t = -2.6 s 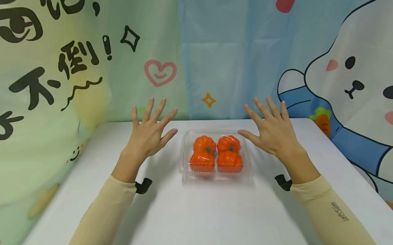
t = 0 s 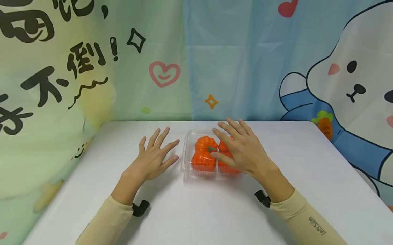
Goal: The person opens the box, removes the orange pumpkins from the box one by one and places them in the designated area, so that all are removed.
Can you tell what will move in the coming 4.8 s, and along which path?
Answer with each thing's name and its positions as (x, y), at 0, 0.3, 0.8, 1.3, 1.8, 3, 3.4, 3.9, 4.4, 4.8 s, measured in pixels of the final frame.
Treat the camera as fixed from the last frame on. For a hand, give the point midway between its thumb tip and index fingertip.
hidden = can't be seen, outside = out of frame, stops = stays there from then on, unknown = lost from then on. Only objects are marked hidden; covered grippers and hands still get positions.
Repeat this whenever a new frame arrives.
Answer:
left hand: (184, 148) (184, 150) (184, 155) (185, 157) (185, 160) (185, 167) (184, 168) (186, 168) (187, 166) (188, 165)
right hand: (217, 141) (213, 149) (206, 156) (202, 162) (198, 169) (200, 169) (199, 169) (198, 166) (198, 163) (199, 159)

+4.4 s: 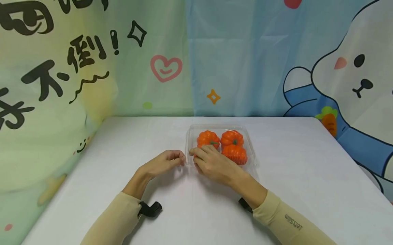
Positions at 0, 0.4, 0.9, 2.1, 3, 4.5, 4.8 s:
clear plastic clamshell box: (220, 148) (221, 147) (220, 145) (217, 146) (218, 146) (215, 140) (216, 139)
right hand: (200, 159) (201, 155) (203, 153) (238, 156) (243, 160) (253, 116) (253, 114)

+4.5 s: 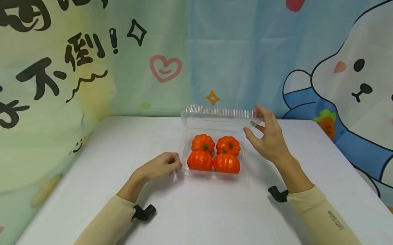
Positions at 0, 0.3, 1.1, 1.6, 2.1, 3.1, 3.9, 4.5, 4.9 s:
clear plastic clamshell box: (215, 142) (215, 141) (215, 138) (214, 140) (214, 147) (214, 150) stops
small orange pumpkin: (227, 163) (227, 163) (227, 163) (227, 163) (227, 163) (227, 163) (227, 163) (233, 173) (232, 172)
left hand: (183, 166) (184, 167) (183, 170) stops
right hand: (253, 119) (253, 117) (246, 121) (243, 126) (239, 131) (238, 138) (233, 160) (232, 168) (233, 166)

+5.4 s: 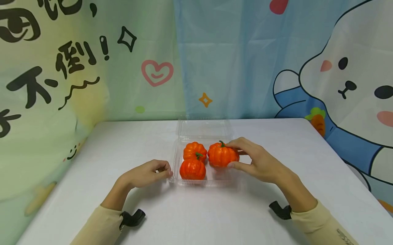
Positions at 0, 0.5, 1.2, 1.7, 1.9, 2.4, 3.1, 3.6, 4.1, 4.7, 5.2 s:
small orange pumpkin: (223, 155) (240, 137) (254, 130) (255, 130) (253, 134) stops
right hand: (231, 156) (247, 141) (260, 130) (261, 132) (259, 135) (258, 136) (250, 132) (233, 142) (225, 154) (222, 155) (222, 155)

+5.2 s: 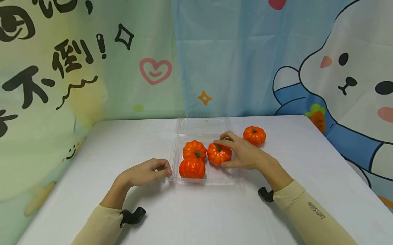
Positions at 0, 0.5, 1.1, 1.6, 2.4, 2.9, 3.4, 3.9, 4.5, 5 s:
small orange pumpkin: (219, 153) (221, 150) (235, 141) (251, 141) (274, 151) (289, 153) (296, 157) (291, 156) stops
right hand: (222, 153) (224, 151) (239, 143) (254, 143) (275, 151) (289, 152) (297, 156) (295, 154) (281, 145) (265, 138)

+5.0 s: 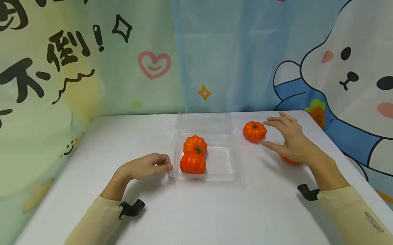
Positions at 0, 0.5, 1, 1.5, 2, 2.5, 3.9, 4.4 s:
right hand: (267, 134) (254, 136) (243, 133) (232, 134) (220, 137) (209, 141) (202, 149) (205, 147)

